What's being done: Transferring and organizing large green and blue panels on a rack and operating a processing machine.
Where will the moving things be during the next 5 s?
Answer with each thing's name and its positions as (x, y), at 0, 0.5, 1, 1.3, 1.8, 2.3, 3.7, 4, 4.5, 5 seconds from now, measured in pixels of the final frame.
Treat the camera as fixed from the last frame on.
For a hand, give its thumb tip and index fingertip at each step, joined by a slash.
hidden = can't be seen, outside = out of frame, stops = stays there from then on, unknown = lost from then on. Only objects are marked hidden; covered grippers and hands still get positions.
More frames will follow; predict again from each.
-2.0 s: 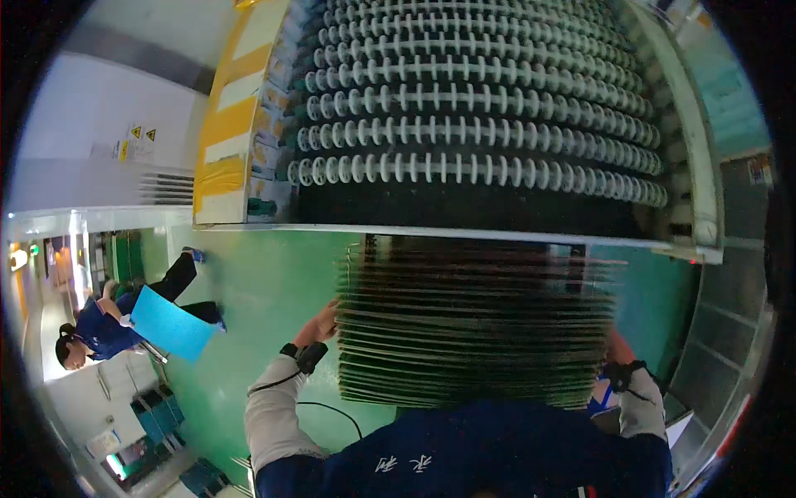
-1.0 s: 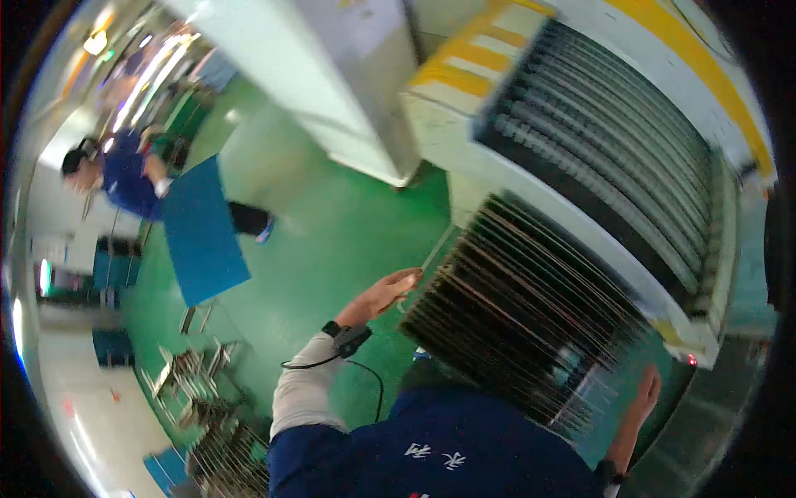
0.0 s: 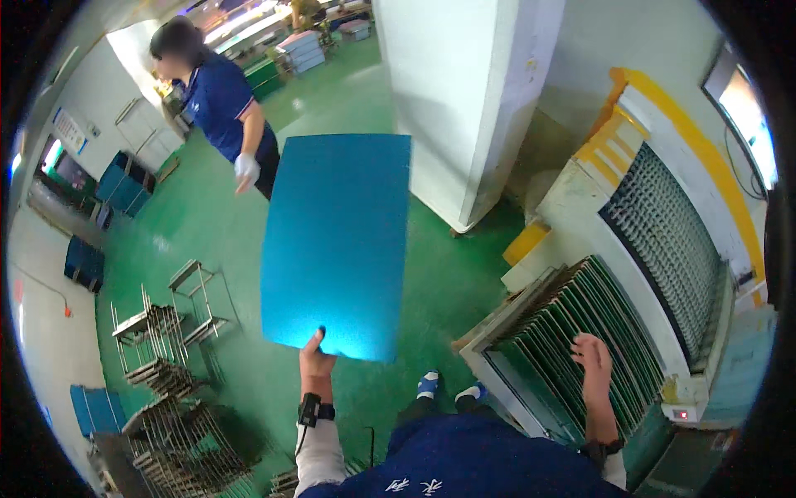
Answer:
blue panel: (336, 244) (559, 305) (653, 315) (673, 262) (686, 220) stops
green circuit panel: hidden hidden hidden hidden hidden hidden (534, 382) (529, 382) (578, 394) (676, 315)
left hand: (316, 331)/(322, 322) (441, 336)/(446, 311) (542, 304)/(552, 307) (479, 316)/(492, 315) (467, 352)/(473, 346) (509, 353)/(485, 337) (499, 368)/(489, 344) (416, 385)/(412, 387) (390, 404)/(390, 407) (401, 387)/(399, 387)
right hand: (592, 343)/(584, 337) (601, 353)/(592, 341) (662, 367)/(659, 363) (682, 306)/(678, 303) (673, 268)/(669, 266) (619, 319)/(613, 315) (548, 409)/(553, 402) (546, 409)/(554, 402) (619, 426)/(629, 419) (704, 390)/(704, 374)

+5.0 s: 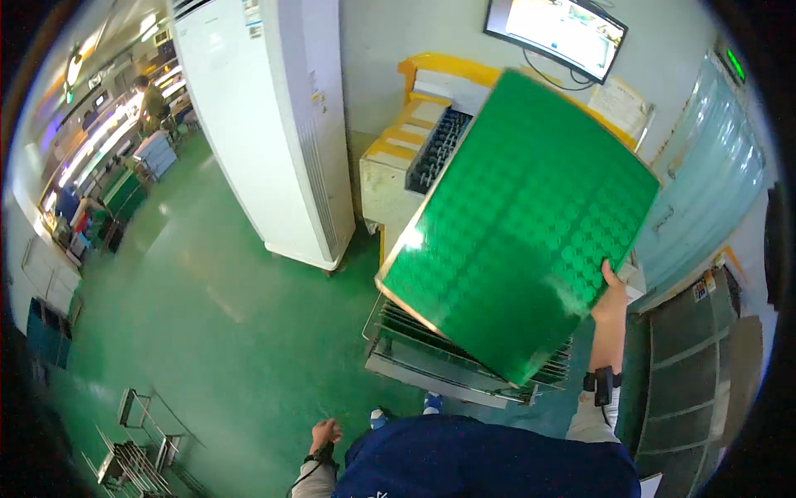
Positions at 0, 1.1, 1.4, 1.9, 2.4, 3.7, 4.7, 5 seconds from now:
green circuit panel: (520, 224) (507, 202) (506, 199) (505, 199) (503, 198) (507, 175) stops
green circuit panel: hidden hidden hidden hidden hidden (439, 352) (455, 349) (453, 339)
left hand: (334, 419)/(334, 421) (356, 423)/(356, 425) (360, 422)/(360, 424) (361, 426)/(360, 429) (358, 427)/(361, 430) (341, 439)/(343, 441) outside outside
right hand: (605, 263)/(598, 251) (519, 243)/(513, 248) (516, 239)/(509, 246) (518, 236)/(511, 242) (519, 230)/(508, 239) (475, 360)/(480, 351) (477, 344)/(478, 333) (483, 337)/(487, 323)

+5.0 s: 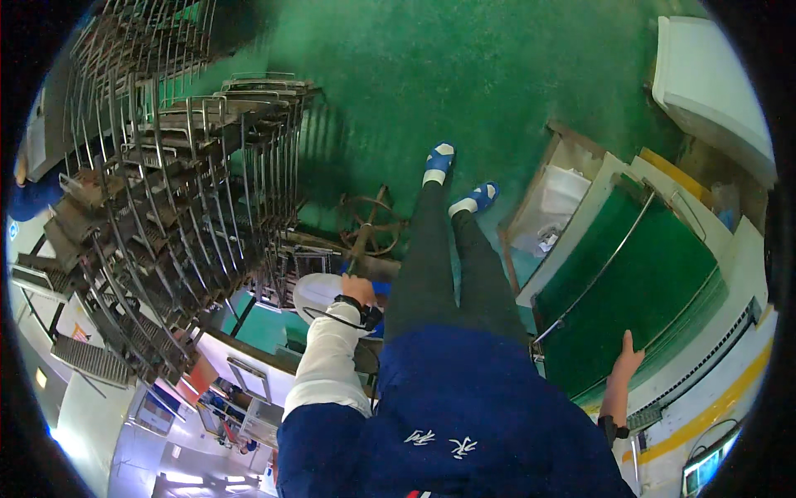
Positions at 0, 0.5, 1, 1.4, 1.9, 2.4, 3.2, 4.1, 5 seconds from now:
green circuit panel: (628, 286) (629, 289) (626, 291) (626, 287) (621, 278) (635, 275) (645, 286) (622, 277) (635, 285)
round stool with metal base: (345, 274) (360, 269) (411, 232) (430, 198) (457, 178) (429, 155) hidden hidden hidden
left hand: (370, 302)/(366, 293) (371, 291)/(365, 284) (428, 237)/(422, 230) (455, 207)/(450, 202) (469, 196)/(467, 192) (444, 162)/(439, 158) (422, 135)/(420, 132) (486, 105)/(484, 104) (420, 118)/(418, 116)
right hand: (629, 332)/(633, 331) (627, 332)/(627, 334) (616, 328)/(618, 321) (611, 335)/(610, 331) (608, 335)/(606, 332) (614, 331)/(612, 326) (622, 329)/(621, 327) (608, 324)/(613, 327) (621, 323)/(625, 321)

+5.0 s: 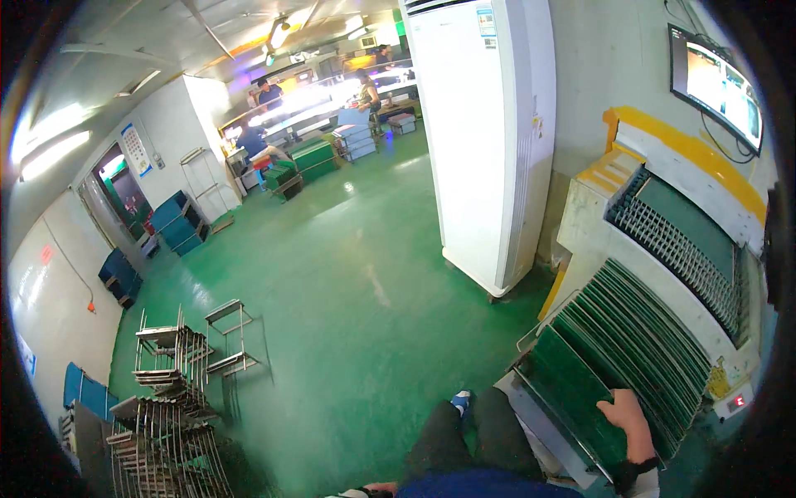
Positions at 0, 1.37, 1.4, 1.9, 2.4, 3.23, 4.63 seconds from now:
green circuit panel: (575, 392) (567, 378) (566, 378) (554, 377) (553, 367) (569, 390) (600, 386)
left hand: (400, 484)/(399, 483) (478, 448)/(480, 445) (478, 448)/(480, 446) (478, 447)/(481, 444) (477, 447)/(482, 445) (471, 451)/(476, 449) (473, 444)/(473, 442)
right hand: (602, 406)/(609, 397) (605, 400)/(610, 393) (605, 400)/(610, 393) (605, 401)/(612, 392) (610, 401)/(619, 396) (603, 400)/(608, 391) (635, 392)/(646, 389)

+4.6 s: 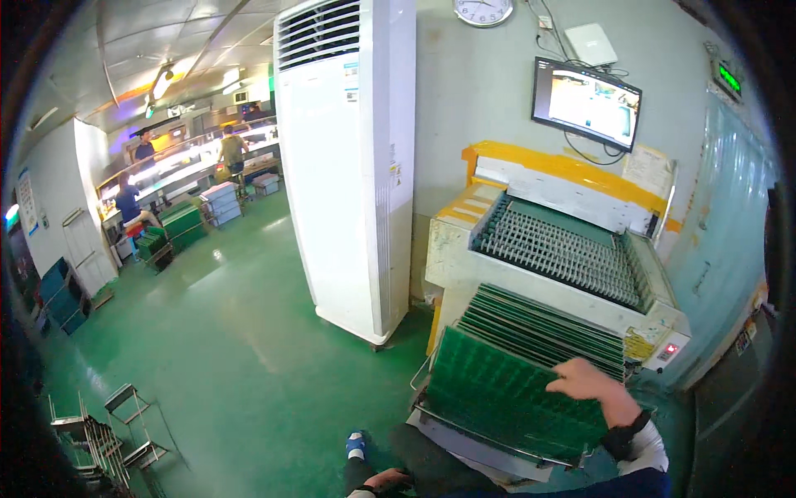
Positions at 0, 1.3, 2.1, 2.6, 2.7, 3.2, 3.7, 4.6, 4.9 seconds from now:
green circuit panel: (512, 396) (581, 242) (574, 241) (574, 245) (574, 245) (568, 243) (556, 236) stops
left hand: (412, 485)/(411, 483) (416, 469)/(415, 470) (408, 477)/(408, 478) (405, 481)/(405, 482) (404, 483)/(404, 483) (399, 486)/(399, 486) (393, 470)/(388, 470) (357, 458)/(359, 458) (355, 459)/(357, 459)
right hand: (552, 389)/(564, 382) (591, 264)/(589, 267) (568, 274)/(574, 265) (567, 279)/(572, 269) (566, 280)/(571, 269) (564, 273)/(569, 263) (552, 337)/(548, 328) (530, 406)/(529, 392) (532, 410)/(532, 400)

